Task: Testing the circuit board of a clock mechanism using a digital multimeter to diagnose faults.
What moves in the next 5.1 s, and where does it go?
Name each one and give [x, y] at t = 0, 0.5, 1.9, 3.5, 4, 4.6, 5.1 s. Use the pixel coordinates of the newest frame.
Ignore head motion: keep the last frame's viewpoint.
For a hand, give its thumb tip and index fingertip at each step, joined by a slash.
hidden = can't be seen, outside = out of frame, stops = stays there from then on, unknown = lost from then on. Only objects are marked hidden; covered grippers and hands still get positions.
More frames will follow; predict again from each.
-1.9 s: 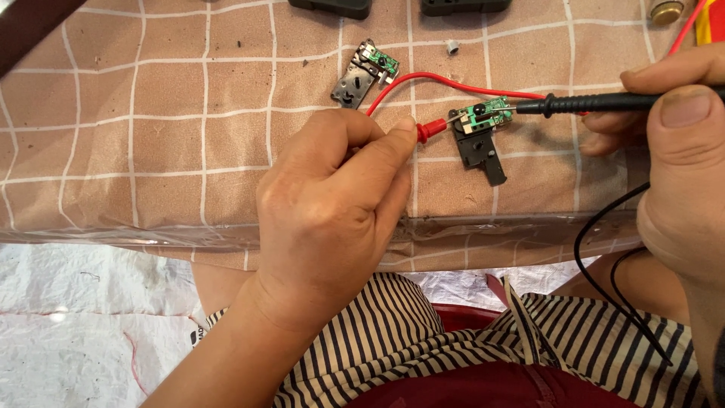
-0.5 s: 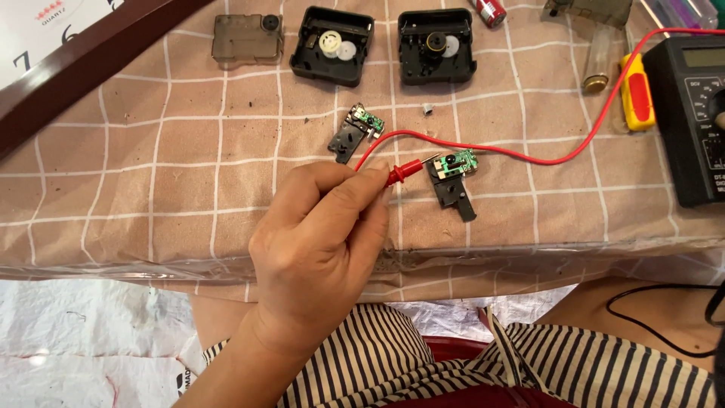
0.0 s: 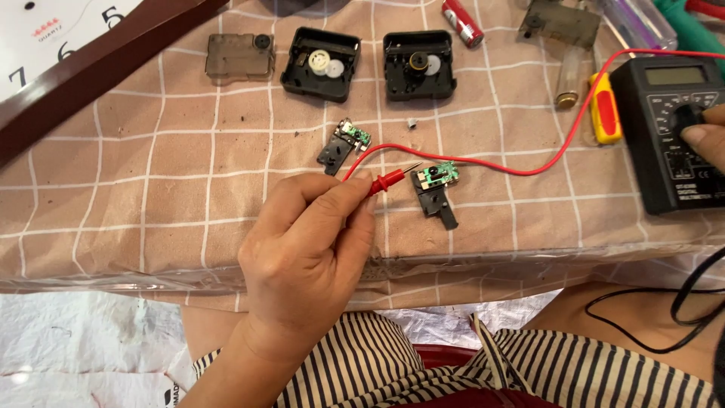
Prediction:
red multimeter probe: [381, 184] [379, 184] [378, 187] [368, 175] [370, 160] [383, 164] [383, 138]
black multimeter probe: hidden hidden outside outside [718, 132] [656, 162] [509, 166]
multimeter rotary dial: hidden hidden [722, 132] [691, 117] [703, 107] stops
left hand: [364, 195]/[365, 175] [364, 199]/[364, 176] [366, 201]/[363, 176] [357, 186]/[357, 164] [360, 173]/[358, 149] [374, 176]/[374, 146] [377, 147]/[376, 117]

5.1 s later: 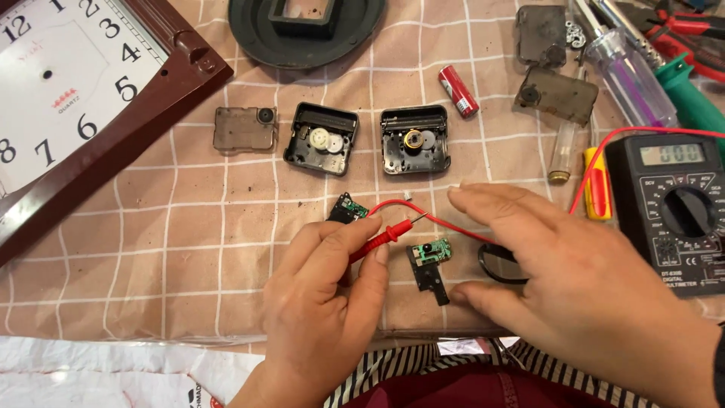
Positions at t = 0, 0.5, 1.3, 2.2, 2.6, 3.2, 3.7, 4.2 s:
red multimeter probe: [382, 238] [376, 230] [382, 229] [440, 177] [463, 156] stops
black multimeter probe: [501, 254] [485, 243] [447, 258] [539, 168] [724, 109] [620, 161] [598, 183] [593, 184]
green circuit board on black plastic mount: [429, 262] [429, 262] [425, 246] [494, 160] stops
left hand: [376, 247]/[376, 218] [370, 241]/[370, 214] [375, 243]/[372, 215] [424, 195]/[432, 162] [445, 167]/[458, 148] [447, 170]/[456, 157] [449, 169]/[457, 166] [450, 169]/[458, 159]
right hand: [465, 293]/[459, 196] [451, 277]/[444, 196] [430, 297]/[422, 217] [484, 202]/[501, 121] [675, 88]/[611, 112] [589, 166]/[613, 148] [572, 171]/[595, 173] [567, 175]/[594, 174]

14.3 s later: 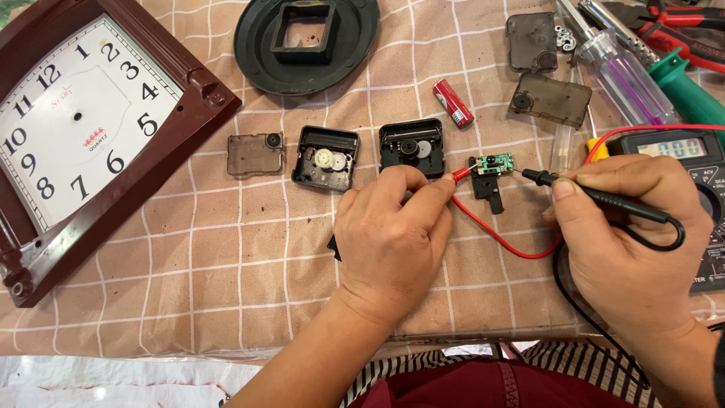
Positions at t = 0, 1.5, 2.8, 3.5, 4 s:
black multimeter probe: [591, 194] [590, 191] [580, 194] [583, 193] [609, 233]
right hand: [564, 178]/[581, 192] [564, 177]/[581, 190] [551, 185]/[576, 187] [559, 182]/[575, 180] [561, 197]/[561, 196]

